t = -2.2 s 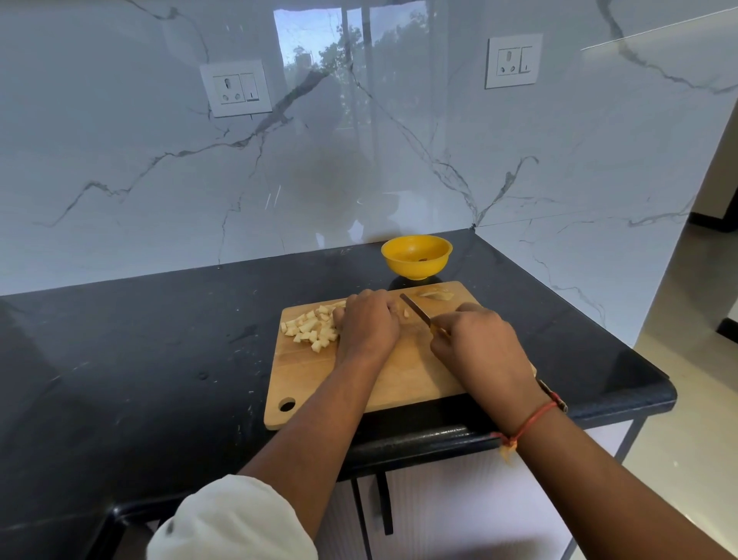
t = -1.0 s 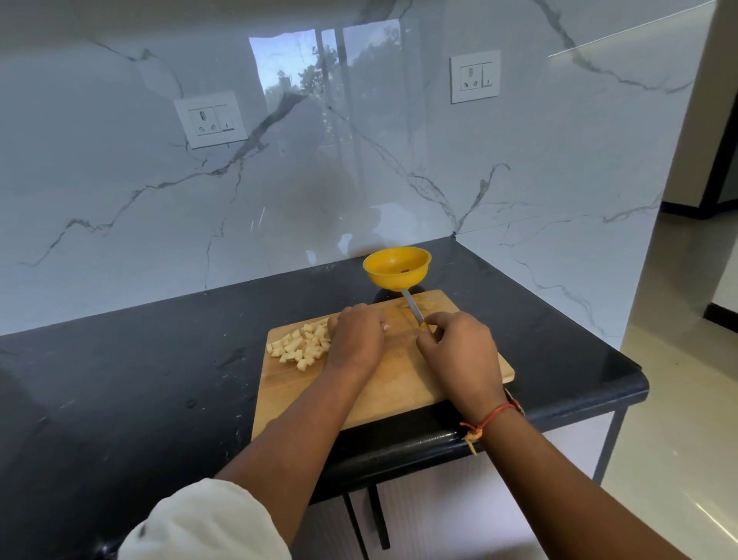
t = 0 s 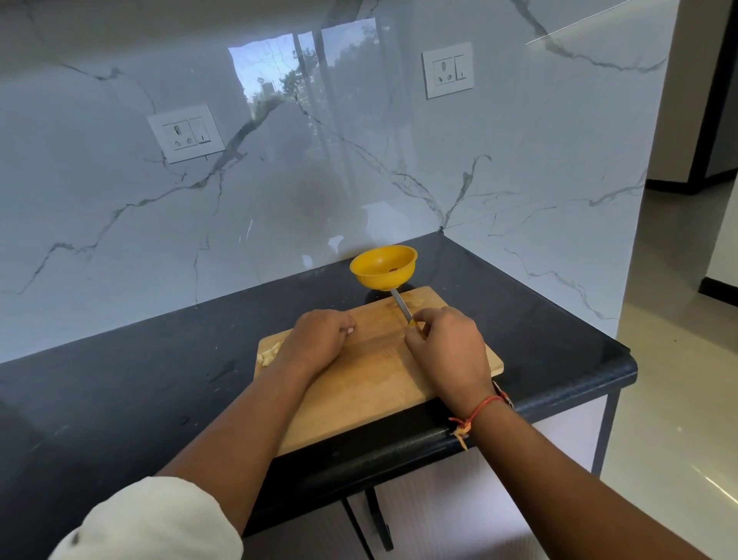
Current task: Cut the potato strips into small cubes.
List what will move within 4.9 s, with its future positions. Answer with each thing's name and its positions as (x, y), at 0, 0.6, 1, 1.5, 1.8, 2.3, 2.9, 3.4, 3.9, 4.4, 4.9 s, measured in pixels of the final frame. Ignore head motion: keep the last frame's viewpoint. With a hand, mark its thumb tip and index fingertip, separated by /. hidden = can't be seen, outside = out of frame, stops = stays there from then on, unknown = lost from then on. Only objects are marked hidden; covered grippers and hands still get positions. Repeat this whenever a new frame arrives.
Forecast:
yellow-handled knife: (412, 322) (428, 307) (427, 308) (426, 310) (426, 309) (424, 311) (391, 337) (399, 344) (384, 339) (400, 341) (378, 341)
potato strip: (404, 305) (404, 305) (401, 303) (403, 301) (402, 297) (396, 291) (376, 337) (372, 337) (370, 338) stops
left hand: (343, 326)/(352, 337) (388, 298)/(389, 296) (401, 303)/(406, 301) (399, 306)/(400, 306) (400, 303)/(404, 297) (386, 292)/(389, 298) (371, 334)/(373, 338) (365, 332)/(370, 332) (367, 335)/(375, 340) (358, 332)/(364, 332) (360, 332)/(368, 335)
right hand: (411, 321)/(409, 312) (432, 308)/(432, 300) (431, 307)/(432, 297) (429, 310)/(430, 298) (428, 309)/(429, 300) (426, 309)/(427, 298) (391, 337)/(387, 325) (400, 344)/(390, 329) (379, 337)/(382, 338) (401, 344)/(389, 326) (374, 343)/(368, 334)

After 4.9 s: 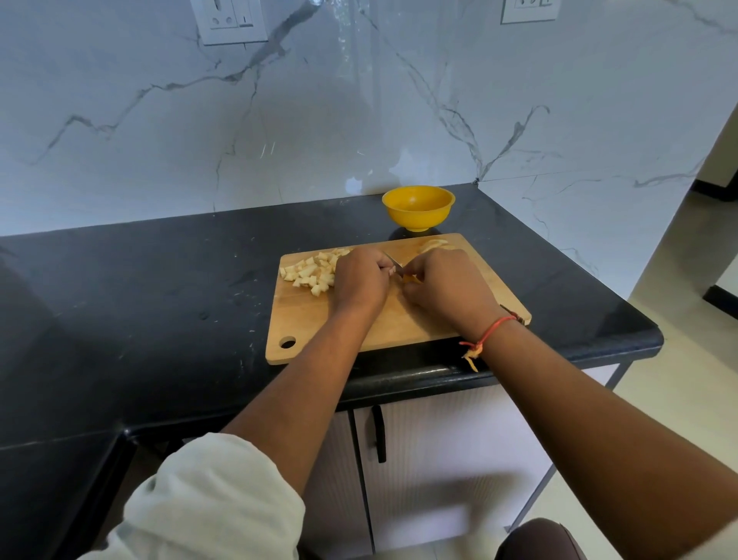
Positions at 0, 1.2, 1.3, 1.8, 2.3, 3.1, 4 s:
yellow-handled knife: (407, 275) (401, 283) (406, 286) (425, 262) (444, 259) (467, 248) (446, 254)
potato strip: (431, 246) (431, 246) (431, 246) hidden hidden (438, 247) (399, 262)
left hand: (389, 263)/(395, 268) (377, 262)/(376, 256) (377, 261)/(373, 255) (383, 261)/(389, 255) (387, 270)/(394, 283) (439, 247)/(438, 248) (393, 258)/(398, 258)
right hand: (403, 276)/(397, 266) (397, 286)/(395, 275) (403, 290)/(398, 275) (425, 266)/(424, 256) (442, 261)/(444, 251) (466, 250)/(471, 238) (449, 255)/(446, 241)

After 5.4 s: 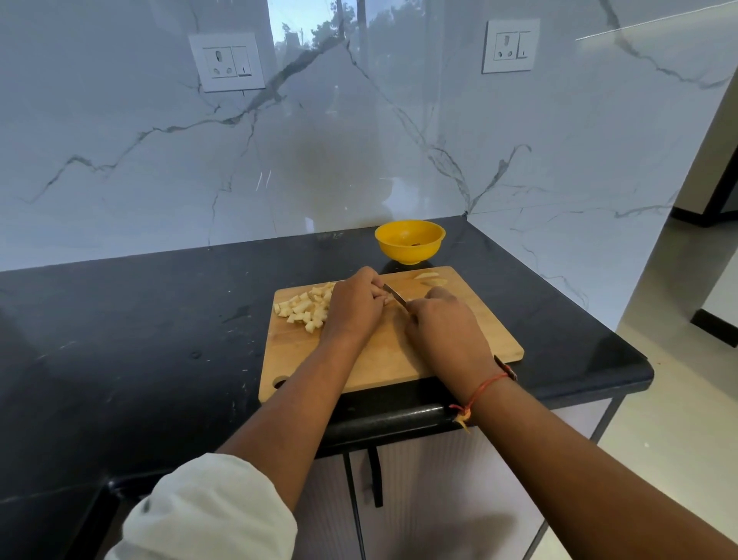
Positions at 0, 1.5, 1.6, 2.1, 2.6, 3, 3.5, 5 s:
yellow-handled knife: (411, 309) (420, 322) (422, 315) (398, 315) (421, 318) (435, 290) (450, 290) (434, 298)
potato strip: (386, 299) (385, 298) (383, 298) (378, 298) (380, 297) (384, 299) (404, 305) hidden
potato strip: (436, 282) (436, 282) (436, 282) (436, 282) (436, 282) hidden hidden (398, 297)
left hand: (387, 296)/(385, 287) (378, 292)/(375, 287) (376, 291)/(374, 287) (376, 293)/(372, 285) (373, 292)/(371, 282) (352, 282)/(361, 267) (401, 300)/(415, 300) (391, 296)/(400, 294)
right hand: (404, 305)/(402, 305) (421, 322)/(412, 311) (423, 320)/(415, 312) (395, 308)/(393, 309) (425, 328)/(416, 317) (433, 296)/(432, 282) (452, 292)/(454, 278) (434, 299)/(430, 284)

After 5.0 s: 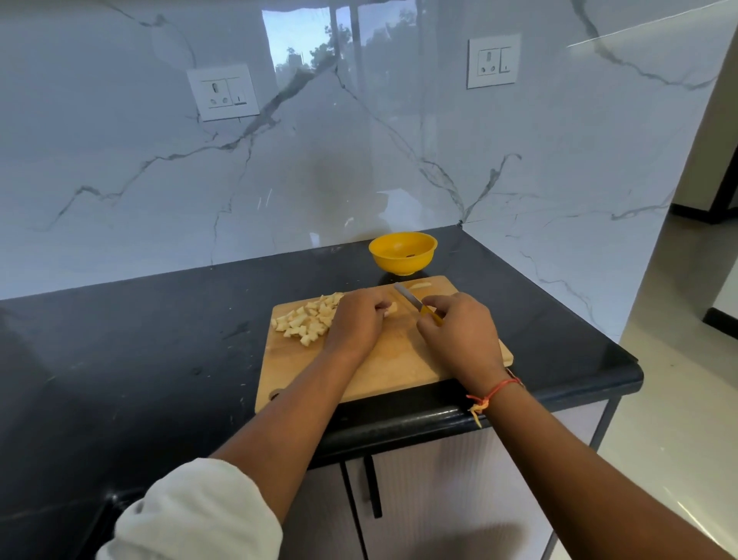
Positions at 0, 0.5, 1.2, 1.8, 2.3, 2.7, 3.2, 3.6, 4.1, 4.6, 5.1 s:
yellow-handled knife: (424, 308) (419, 319) (415, 329) (415, 319) (403, 323) (423, 329) (406, 327) (410, 332) (442, 301) (448, 307) (453, 300)
left hand: (384, 307)/(393, 305) (382, 306)/(392, 304) (381, 306)/(390, 302) (379, 301)/(382, 295) (380, 305)/(378, 296) (379, 305)/(377, 295) (375, 301)/(375, 296) (372, 302)/(373, 294) (398, 306)/(413, 296) (349, 308)/(353, 321) (400, 288)/(400, 299)
right hand: (424, 309)/(420, 294) (417, 317)/(413, 302) (413, 328)/(408, 323) (416, 322)/(409, 313) (402, 319)/(396, 320) (425, 333)/(415, 328) (405, 327)/(399, 320) (410, 332)/(400, 324) (442, 306)/(442, 293) (446, 306)/(446, 297) (454, 302)/(455, 290)

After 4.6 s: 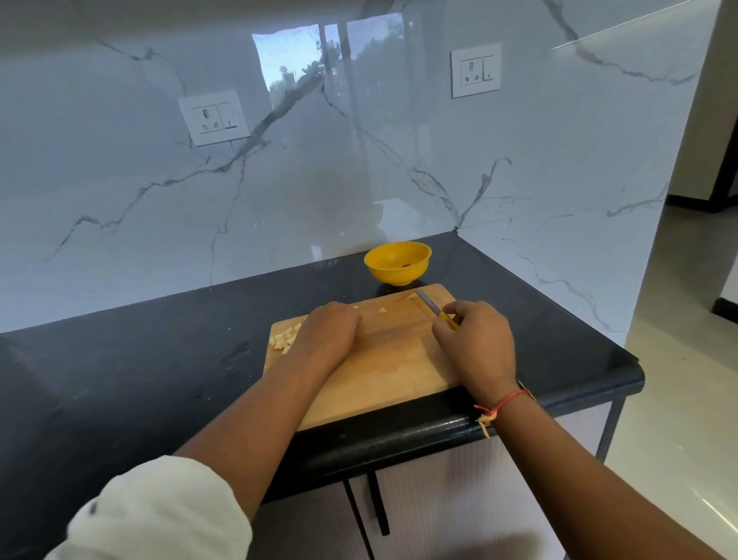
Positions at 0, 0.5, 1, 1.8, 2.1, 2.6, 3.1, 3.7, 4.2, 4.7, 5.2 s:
yellow-handled knife: (444, 316) (453, 305) (453, 305) (412, 327) (404, 330) (394, 330) (401, 339) (392, 335) (385, 335) (386, 334) (380, 338)
potato strip: (413, 297) (413, 297) (414, 301) (386, 318) (383, 319) (383, 320) (383, 319) (381, 319) stops
left hand: (346, 321)/(351, 334) (395, 299)/(397, 310) (410, 297)/(414, 298) (382, 313)/(385, 314) (380, 312)/(385, 314) (375, 315)/(384, 316) (377, 311)/(383, 315) (372, 313)/(370, 304) (374, 313)/(371, 305) (371, 312)/(366, 301) (371, 312)/(365, 302)
right hand: (442, 315)/(442, 306) (449, 311)/(450, 299) (448, 310)/(450, 297) (413, 326)/(410, 310) (409, 330)/(407, 321) (395, 324)/(398, 322) (413, 334)/(402, 327) (400, 333)/(399, 326) (394, 328)/(392, 328) (402, 334)/(398, 328) (392, 333)/(391, 332)

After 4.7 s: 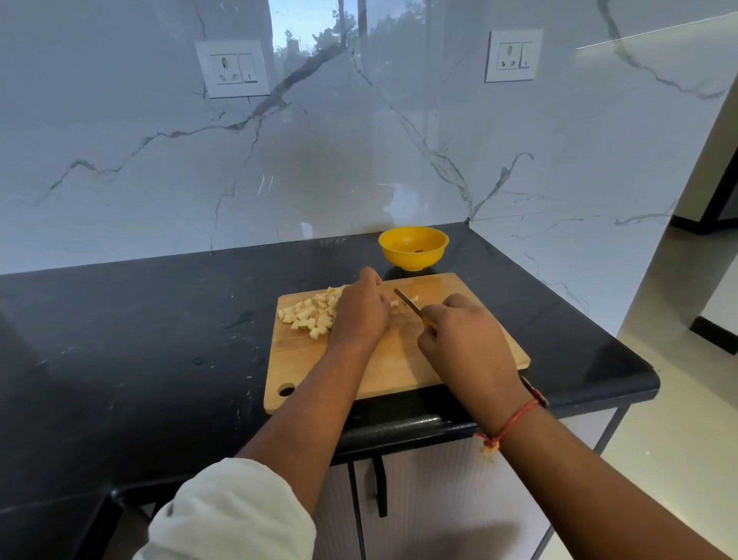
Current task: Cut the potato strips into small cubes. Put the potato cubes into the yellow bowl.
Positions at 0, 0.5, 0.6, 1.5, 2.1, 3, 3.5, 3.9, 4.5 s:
yellow-handled knife: (423, 316) (415, 322) (413, 321) (419, 321) (446, 311) (240, 351) stops
pile of potato cubes: (311, 312) (311, 312) (311, 312) (311, 312) (311, 312) (311, 312) (311, 312) (347, 303) (362, 315)
left hand: (386, 294)/(382, 283) (386, 295)/(380, 283) (384, 295)/(380, 282) (384, 295)/(381, 284) (383, 287)/(386, 275) (232, 329)/(239, 332) (297, 310)/(280, 285) (338, 296)/(325, 280) (362, 290)/(373, 292)
right hand: (422, 319)/(416, 313) (411, 317)/(408, 316) (410, 313)/(407, 317) (417, 319)/(407, 313) (451, 312)/(446, 299) (384, 299)/(378, 296) (383, 300)/(408, 291) (369, 295)/(384, 276) (369, 293)/(356, 285)

